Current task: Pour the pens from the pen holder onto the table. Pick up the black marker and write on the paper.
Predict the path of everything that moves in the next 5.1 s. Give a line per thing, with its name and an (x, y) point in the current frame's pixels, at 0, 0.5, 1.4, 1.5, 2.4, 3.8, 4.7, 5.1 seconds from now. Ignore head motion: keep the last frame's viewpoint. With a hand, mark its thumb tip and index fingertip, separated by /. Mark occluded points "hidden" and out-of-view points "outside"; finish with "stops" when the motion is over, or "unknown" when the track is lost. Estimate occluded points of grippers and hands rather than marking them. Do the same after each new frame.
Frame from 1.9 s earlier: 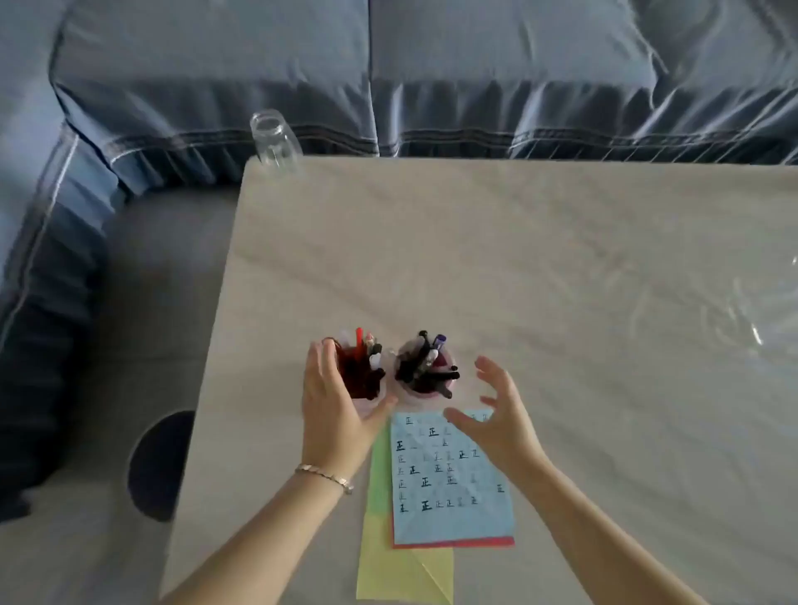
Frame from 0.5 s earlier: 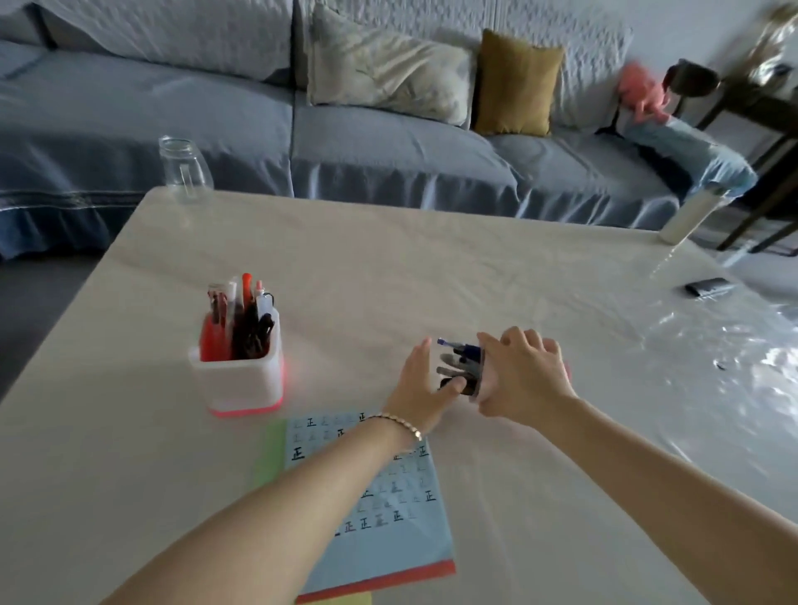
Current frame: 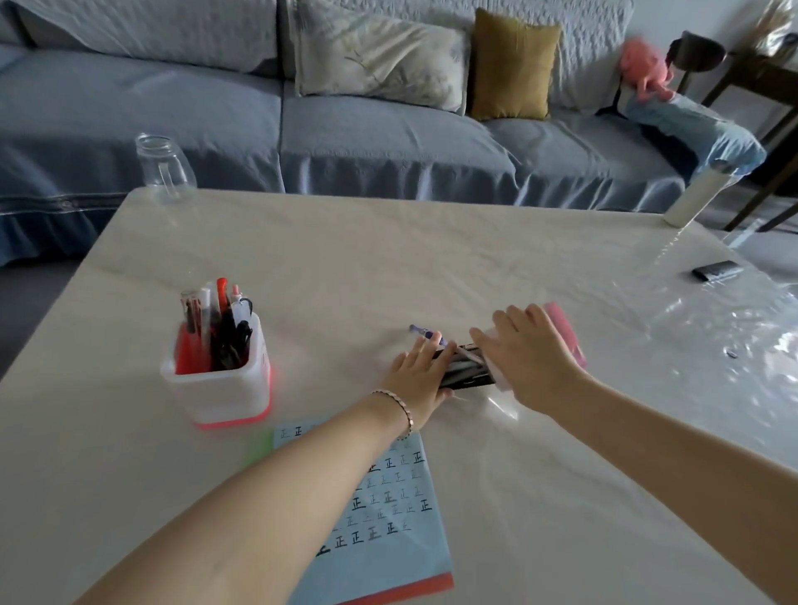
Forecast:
round pink pen holder: (530, 349) (570, 367) (346, 335) (338, 348) stops
square white and red pen holder: (222, 377) (222, 377) (222, 377) (222, 377) (512, 407) (343, 413) (186, 367) (186, 367)
bunch of mostly black and blue pens: (461, 363) (474, 375) (447, 402) stops
bunch of red, white and black pens: (219, 327) (219, 327) (219, 327) (219, 327) (460, 378) (439, 393) stops
black marker: hidden hidden (471, 412) (471, 412) hidden hidden (449, 420) (405, 490)
light blue marker: hidden (483, 396) hidden hidden (433, 448) stops
left hand: (450, 382)/(452, 332) (442, 387)/(453, 340) (205, 403)/(108, 316) (215, 391)/(128, 308) (456, 408)/(402, 331) (378, 493)/(335, 361) (235, 487)/(213, 425) (366, 531)/(376, 458)
right hand: (508, 368)/(471, 321) (529, 381)/(521, 314) (308, 358)/(359, 293) (304, 361)/(356, 301) (487, 452)/(489, 347) (324, 502)/(353, 353) (445, 427)/(451, 404) (385, 482)/(378, 479)

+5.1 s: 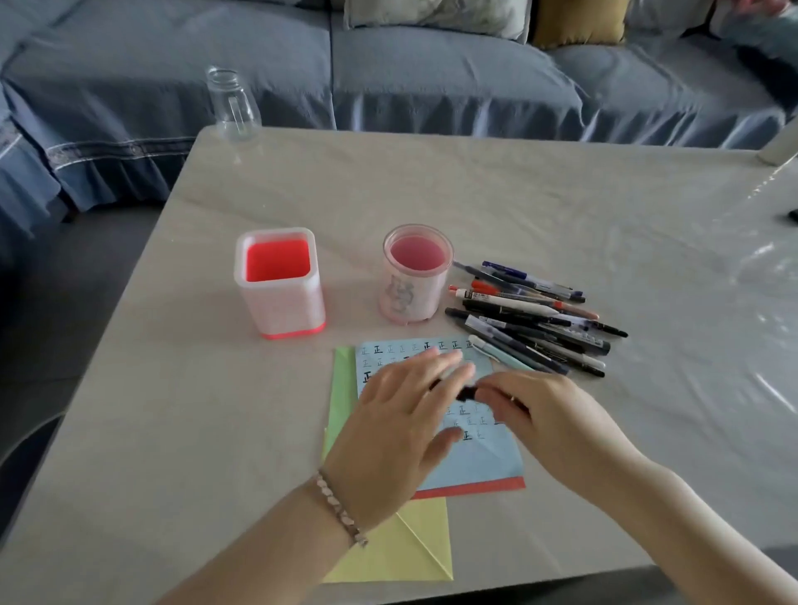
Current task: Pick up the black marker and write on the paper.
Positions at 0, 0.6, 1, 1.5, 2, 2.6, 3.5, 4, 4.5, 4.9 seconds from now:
black marker: (489, 397) (496, 417) (484, 420) (554, 428) (606, 426) (567, 426) stops
black marker cap: hidden (439, 437) (410, 446) (293, 386) (284, 388) stops
left hand: (460, 422)/(468, 362) (465, 433)/(465, 447) (456, 434)/(468, 442) (285, 398)/(286, 375) (475, 482)/(482, 439) (469, 477)/(479, 446) stops
right hand: (477, 384)/(465, 384) (432, 382)/(462, 430) (422, 395)/(460, 430) (511, 386)/(509, 419) (544, 383)/(543, 392) (514, 404)/(527, 436) (505, 403)/(519, 437) (508, 408)/(520, 438) (511, 413)/(526, 441) (505, 413)/(521, 440)

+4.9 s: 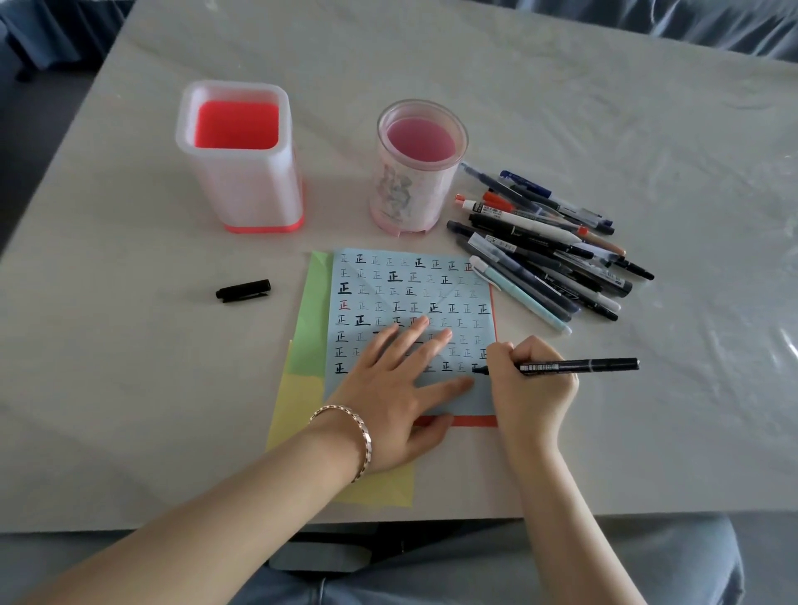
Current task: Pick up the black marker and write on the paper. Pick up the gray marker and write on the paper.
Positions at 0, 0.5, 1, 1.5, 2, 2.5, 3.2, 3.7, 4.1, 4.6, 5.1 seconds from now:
black marker: (559, 367) (566, 370) (599, 356) (559, 352) (517, 338) (476, 346) (458, 304) (244, 287) (235, 313) stops
black marker cap: (243, 291) (243, 291) (243, 291) (253, 296) (318, 327) (354, 346) (391, 314) (264, 324) (182, 331) stops
gray marker: (524, 273) (524, 273) (524, 273) (524, 273) (524, 273) (524, 273) (524, 273) (524, 273) (516, 272) (427, 355) (414, 336)
frosted clear marker cap: hidden hidden hidden hidden hidden hidden hidden hidden (483, 253) (379, 348) hidden
left hand: (446, 411)/(463, 378) (447, 411)/(464, 377) (428, 367)/(442, 335) (253, 316)/(242, 303) (373, 335)/(361, 318) (410, 360)/(408, 342) (417, 302)/(410, 314) (242, 298)/(248, 275) (373, 382)/(352, 328) (383, 344)/(391, 322) (375, 363)/(380, 376)
right hand: (497, 348)/(511, 379) (509, 354)/(526, 381) (539, 300)/(542, 336) (485, 314)/(495, 335) (515, 281)/(434, 316) (451, 286)/(418, 345) (445, 298)/(442, 332) (529, 283)/(534, 262) (531, 285)/(522, 275) (418, 353)/(411, 354) (360, 317)/(395, 354)

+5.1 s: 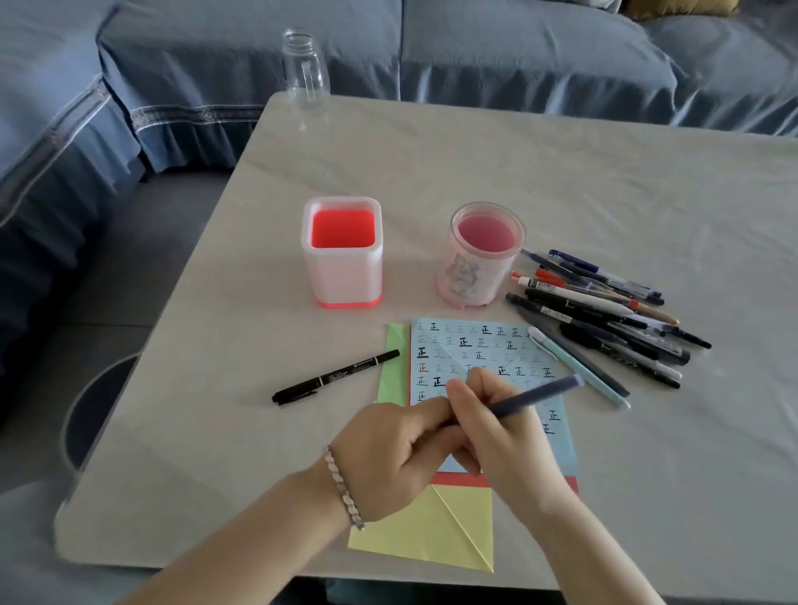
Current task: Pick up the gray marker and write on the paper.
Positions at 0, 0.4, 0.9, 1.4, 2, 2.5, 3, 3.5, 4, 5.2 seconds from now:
black marker: (337, 377) (346, 370) (323, 330) stops
black marker cap: (297, 392) (284, 365) (269, 334) (281, 333) stops
gray marker: (514, 403) (557, 459) (550, 479) (552, 484) (467, 417) (454, 435) (454, 434) (458, 435) (463, 435) (508, 424)
left hand: (466, 424)/(468, 436) (345, 382)/(334, 366) (330, 338)/(329, 319) (397, 436)/(403, 384) (406, 477)/(423, 462) (405, 478)/(426, 461) (404, 477)/(425, 460) (404, 475)/(425, 459) (404, 477)/(425, 460) (375, 431)/(392, 400)
right hand: (448, 384)/(483, 417) (495, 397)/(474, 415) (497, 426)/(483, 434) (515, 427)/(491, 421) (448, 389)/(462, 432) (445, 410)/(454, 448) (440, 409)/(446, 444) (444, 412)/(451, 447) (447, 414)/(454, 449) (479, 393)/(489, 420)

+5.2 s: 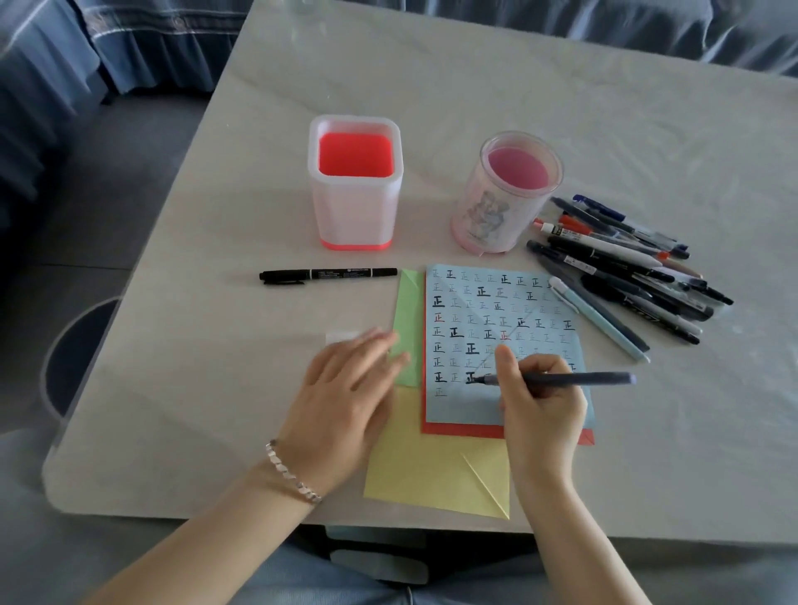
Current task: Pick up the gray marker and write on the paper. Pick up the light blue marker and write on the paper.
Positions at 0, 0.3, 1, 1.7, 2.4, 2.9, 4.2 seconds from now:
gray marker: (554, 379) (586, 390) (598, 377) (606, 374) (351, 282) (348, 262) (348, 262)
frosted clear marker cap: (342, 337) (353, 342) (466, 375) hidden hidden (302, 264) (302, 264)
light blue marker: (598, 319) (598, 319) (598, 319) (598, 319) (598, 318) (562, 335) (588, 379)
clear pen cap with white tip: (564, 292) (564, 292) (564, 292) (564, 292) (565, 293) hidden (354, 322)
left hand: (390, 383)/(408, 351) (356, 351)/(349, 339) (502, 386)/(494, 355) (512, 376)/(509, 404) (327, 293)/(320, 295) (517, 352)/(523, 294) (406, 380)/(433, 344)
right hand: (502, 345)/(513, 374) (539, 359)/(540, 377) (561, 347)/(547, 371) (606, 368)/(546, 371) (624, 336)/(615, 316) (574, 346)/(566, 333) (561, 346)/(549, 357)

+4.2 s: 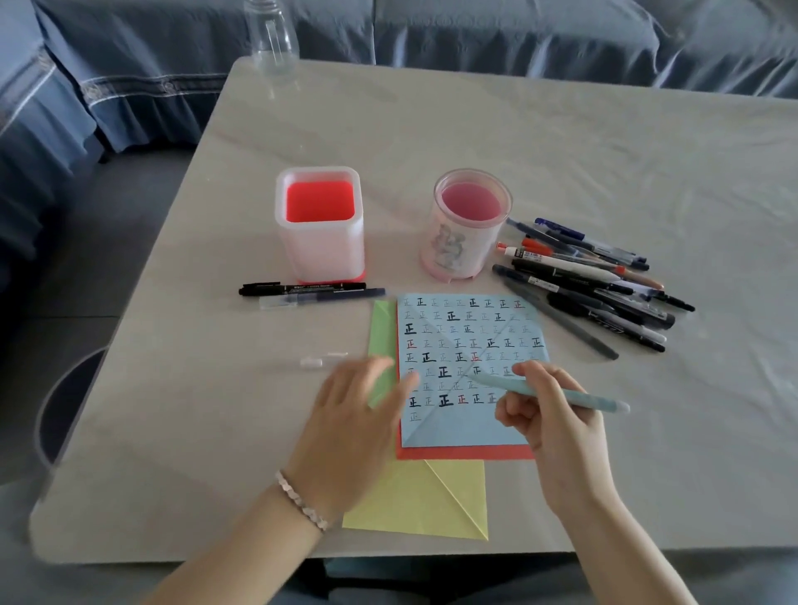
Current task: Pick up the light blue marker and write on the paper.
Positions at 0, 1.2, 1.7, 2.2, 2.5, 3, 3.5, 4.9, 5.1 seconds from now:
light blue marker: (549, 393) (497, 410) (495, 413) (506, 408) (510, 432) (540, 439) (578, 437) (493, 384) (479, 391)
clear pen cap with white tip: (324, 361) (324, 361) (324, 361) (324, 361) (324, 361) (324, 361) (324, 361) (374, 401) (393, 402)
left hand: (380, 406)/(403, 369) (411, 455)/(431, 434) (410, 456)/(430, 435) (408, 456)/(430, 433) (410, 450)/(416, 429) (410, 450)/(417, 429) (410, 448)/(418, 429) (401, 395)/(408, 391) (407, 411)/(420, 396)
right hand: (520, 363)/(509, 375) (451, 385)/(468, 420) (452, 384)/(467, 420) (451, 377)/(467, 405) (459, 411)/(462, 416) (496, 423)/(497, 439) (533, 428)/(534, 441) (470, 369)/(459, 381) (458, 374)/(446, 393)

